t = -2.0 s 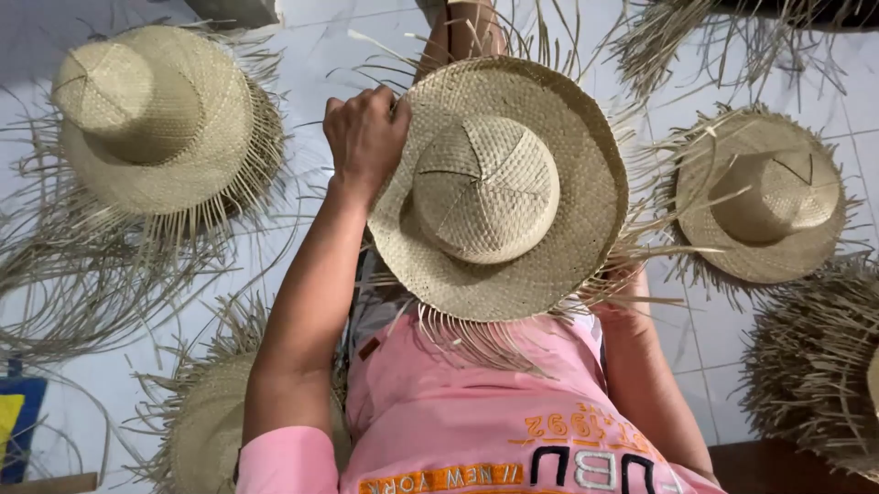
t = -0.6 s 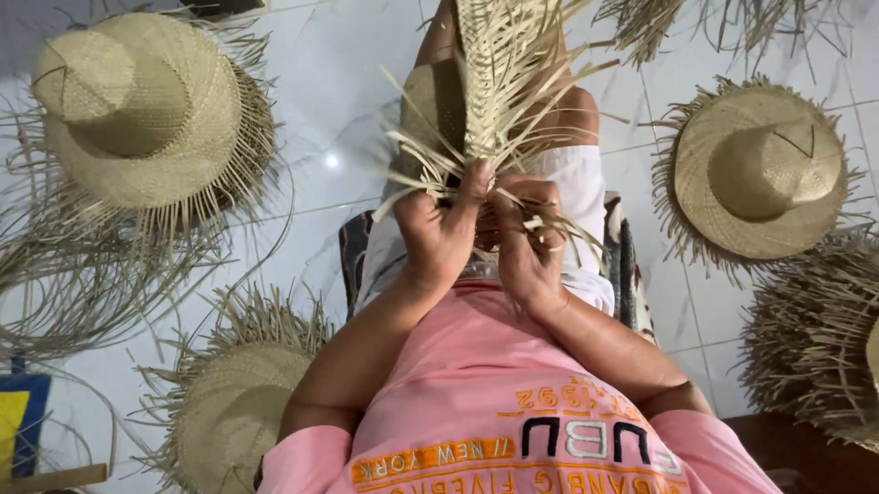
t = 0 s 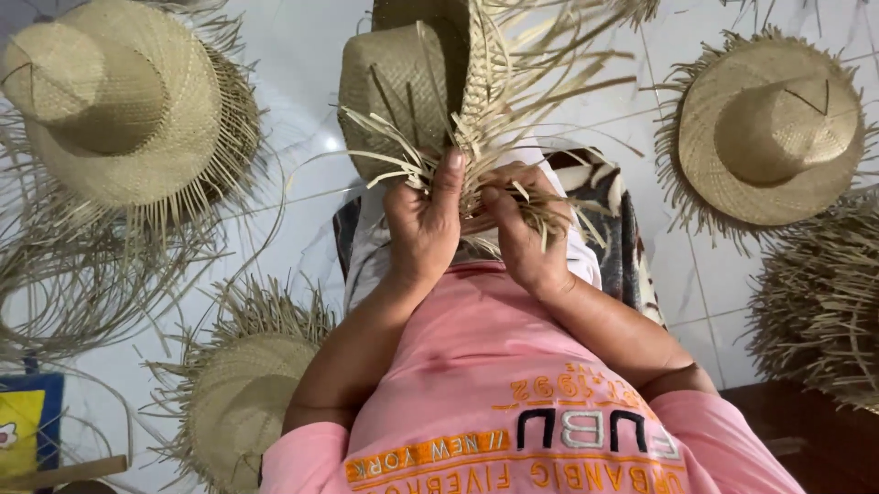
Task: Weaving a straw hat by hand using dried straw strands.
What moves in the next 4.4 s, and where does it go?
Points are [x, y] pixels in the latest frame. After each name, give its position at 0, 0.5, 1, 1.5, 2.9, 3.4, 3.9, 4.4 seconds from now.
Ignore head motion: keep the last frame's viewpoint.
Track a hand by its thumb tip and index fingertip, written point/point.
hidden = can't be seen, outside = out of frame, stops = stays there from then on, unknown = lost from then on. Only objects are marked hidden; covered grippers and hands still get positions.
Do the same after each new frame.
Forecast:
left hand: [454, 154]/[463, 216] [454, 154]/[478, 192] [471, 173]/[477, 187] [456, 160]/[462, 186] [460, 165]/[469, 193] [459, 169]/[469, 190] [473, 170]/[475, 184] [472, 172]/[472, 185]
right hand: [486, 188]/[487, 188] [480, 194]/[486, 189] [500, 175]/[510, 164] [489, 195]/[490, 186] [492, 172]/[503, 164] [484, 197]/[488, 190] [496, 187]/[502, 184] [507, 180]/[511, 166]

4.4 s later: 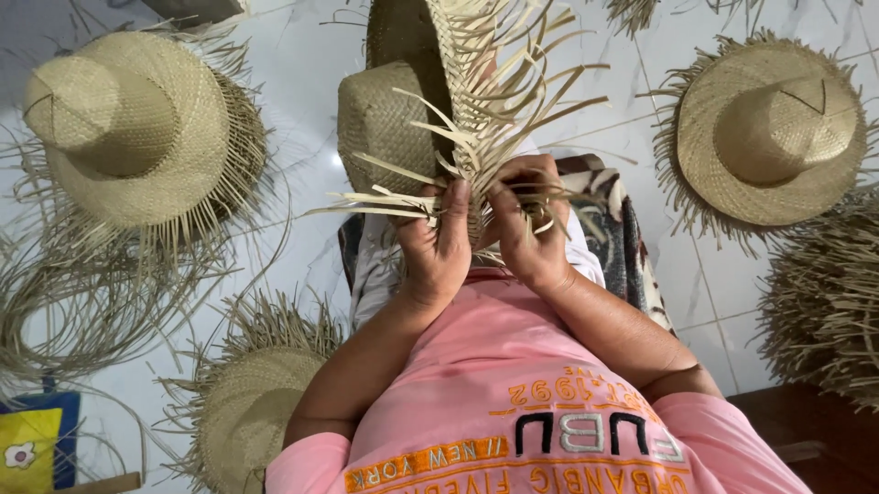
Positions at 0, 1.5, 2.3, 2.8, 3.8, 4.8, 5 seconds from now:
left hand: [462, 184]/[463, 195] [449, 172]/[453, 207] [459, 189]/[455, 173] [445, 180]/[452, 199] [459, 200]/[456, 195] [440, 197]/[444, 209] [451, 198]/[460, 222]
right hand: [498, 190]/[501, 176] [468, 211]/[473, 200] [477, 199]/[485, 195] [477, 209]/[467, 207] [490, 199]/[495, 191] [476, 215]/[476, 207] [479, 207]/[486, 200]

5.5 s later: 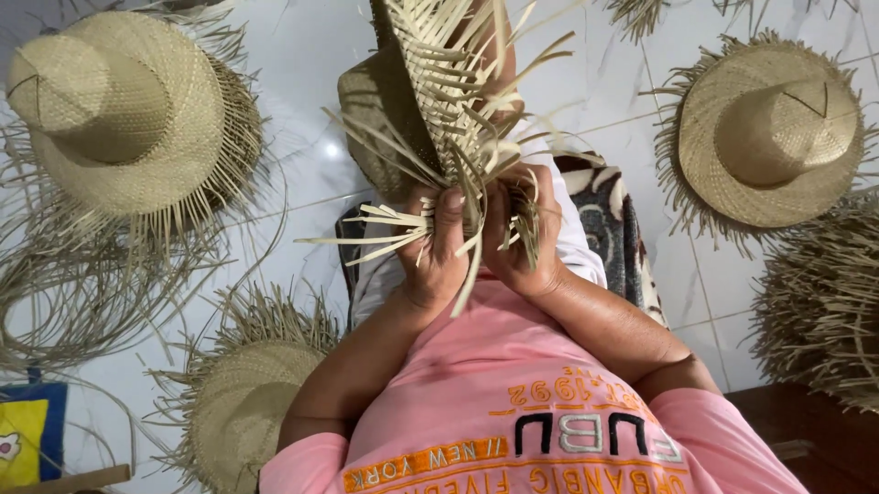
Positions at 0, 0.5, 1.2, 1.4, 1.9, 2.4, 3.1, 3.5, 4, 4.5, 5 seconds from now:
unfinished woven straw hat: [431, 107] [420, 103] [416, 95] [417, 95] [428, 97] [429, 102] [428, 83] [431, 83] [425, 82] [441, 87] [416, 89]
left hand: [460, 197]/[470, 217] [482, 208]/[457, 201] [429, 175]/[439, 199] [438, 174]/[444, 182] [452, 168]/[466, 193] [471, 180]/[458, 157] [456, 169]/[457, 158] [469, 176]/[471, 172] [458, 175]/[458, 160] [456, 195]/[468, 195] [420, 152]/[435, 188]
right hand: [499, 184]/[501, 176] [495, 189]/[495, 187] [481, 197]/[472, 203] [479, 208]/[463, 205] [471, 208]/[480, 195] [491, 189]/[490, 183] [479, 194]/[478, 186] [481, 195]/[484, 189] [515, 175]/[519, 172] [508, 241]/[493, 206] [464, 222]/[463, 203]

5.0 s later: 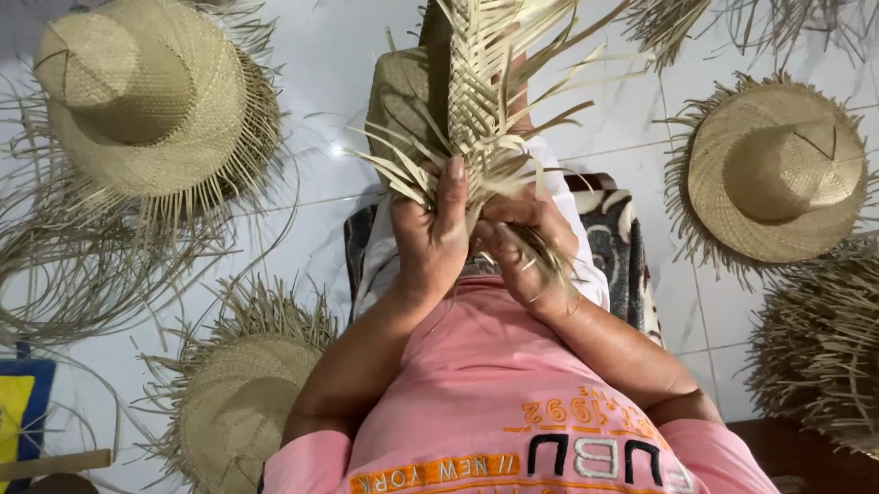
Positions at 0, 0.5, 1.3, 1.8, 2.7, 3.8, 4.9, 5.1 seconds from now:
left hand: [458, 162]/[467, 198] [473, 175]/[479, 201] [474, 175]/[482, 196] [482, 185]/[469, 172] [443, 201]/[458, 204] [475, 184]/[473, 173] [466, 165]/[474, 174] [468, 164]/[473, 164]
right hand: [494, 234]/[493, 215] [497, 214]/[500, 207] [484, 235]/[495, 221] [506, 203]/[517, 206] [480, 231]/[478, 223] [496, 207]/[506, 203] [488, 225]/[490, 221] [488, 224]/[490, 215]

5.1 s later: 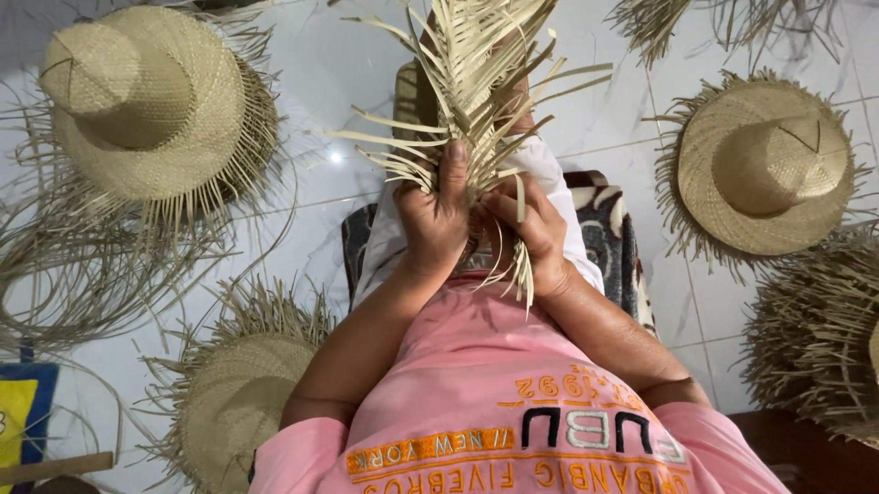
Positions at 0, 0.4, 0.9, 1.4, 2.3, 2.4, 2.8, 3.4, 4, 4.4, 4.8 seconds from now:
left hand: [461, 151]/[467, 152] [463, 158]/[465, 155] [463, 152]/[464, 150] [470, 154]/[476, 153] [471, 162]/[472, 169] [472, 172]/[453, 145] [471, 162]/[474, 172] [476, 155]/[480, 162] [486, 172]/[466, 143] [474, 173]/[455, 146] [480, 167]/[486, 183]
right hand: [482, 210]/[484, 201] [498, 188]/[504, 184] [489, 193]/[487, 196] [483, 199]/[492, 189] [505, 192]/[510, 183] [500, 195]/[508, 186] [499, 196]/[502, 192] [491, 204]/[495, 194] [498, 188]/[507, 182] [514, 178]/[513, 174] [498, 209]/[496, 203]

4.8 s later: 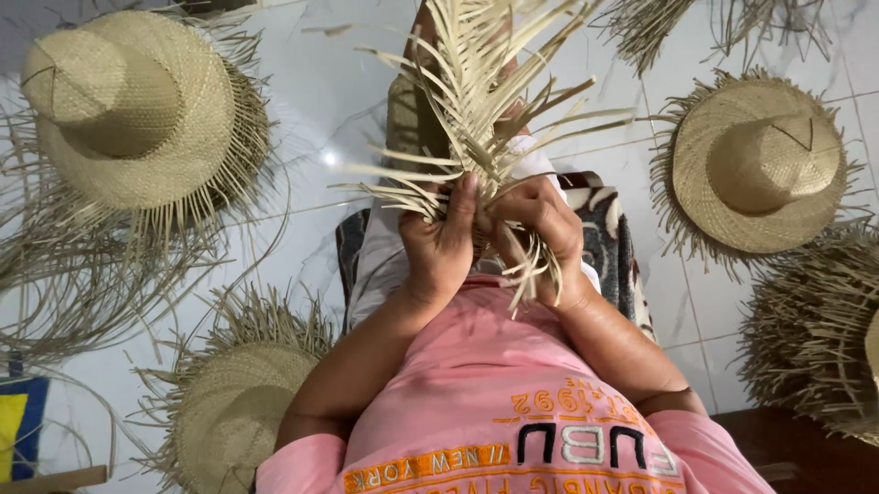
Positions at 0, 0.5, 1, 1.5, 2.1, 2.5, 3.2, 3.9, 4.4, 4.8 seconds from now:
unfinished woven straw hat: [461, 104] [472, 109] [458, 100] [463, 103] [463, 103] [454, 105] [446, 104] [441, 105] [446, 103] [450, 101]
left hand: [474, 178]/[480, 194] [485, 185]/[485, 177] [461, 169]/[467, 170] [450, 163]/[465, 180] [459, 174]/[471, 181] [475, 203]/[456, 179] [440, 164]/[459, 185] [441, 162]/[457, 179] [454, 167]/[457, 153] [458, 169]/[452, 153]
right hand: [493, 221]/[490, 214] [501, 203]/[511, 199] [502, 206]/[502, 198] [476, 220]/[480, 214] [485, 213]/[490, 208] [506, 194]/[514, 188] [482, 219]/[486, 211] [481, 209]/[479, 201] [481, 199]/[486, 191] [483, 198]/[490, 191]

